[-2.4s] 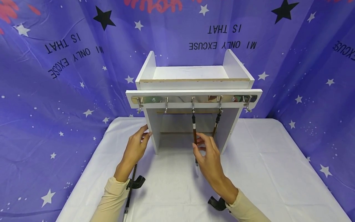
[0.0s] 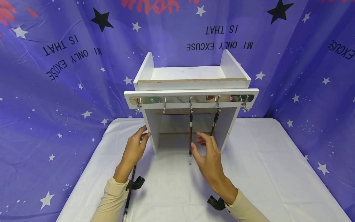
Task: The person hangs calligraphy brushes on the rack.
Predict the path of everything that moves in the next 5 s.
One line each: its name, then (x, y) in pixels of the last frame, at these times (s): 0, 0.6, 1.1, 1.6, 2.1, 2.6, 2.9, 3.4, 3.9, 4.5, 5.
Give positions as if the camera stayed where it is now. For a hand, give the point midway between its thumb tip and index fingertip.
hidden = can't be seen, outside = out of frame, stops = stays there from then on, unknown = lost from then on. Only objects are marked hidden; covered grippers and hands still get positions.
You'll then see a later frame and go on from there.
left hand: (149, 130) (149, 129) (149, 129) (149, 129) (149, 129) (148, 130) (149, 129) (149, 130) (143, 136) (134, 155) (134, 163)
right hand: (194, 140) (222, 136) (238, 131) (233, 128) (230, 128) stops

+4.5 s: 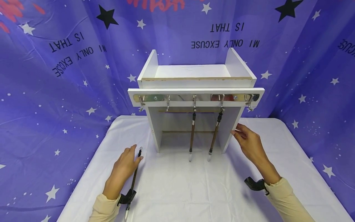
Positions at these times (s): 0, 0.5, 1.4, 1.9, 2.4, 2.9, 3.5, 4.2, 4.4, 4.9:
brown calligraphy brush: (133, 183) (133, 183) (133, 182) (133, 182) (133, 182) (132, 183) (132, 180) (134, 169) (135, 166) (137, 162)
left hand: (137, 152) (136, 161) (137, 167) (136, 168) (136, 167) (135, 166) (134, 165) (136, 157) (136, 156) (138, 154)

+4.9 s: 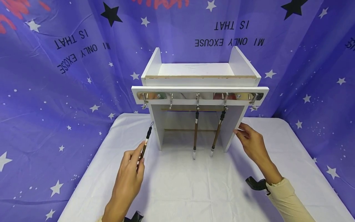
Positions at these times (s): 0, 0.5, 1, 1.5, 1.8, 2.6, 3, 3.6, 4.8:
brown calligraphy brush: (140, 160) (147, 155) (154, 147) (157, 145) (159, 144) (163, 142) (164, 141) (166, 139) (169, 134)
left hand: (141, 151) (148, 147) (154, 139) (158, 138) (159, 137) (163, 135) (165, 134) (166, 131) (169, 128)

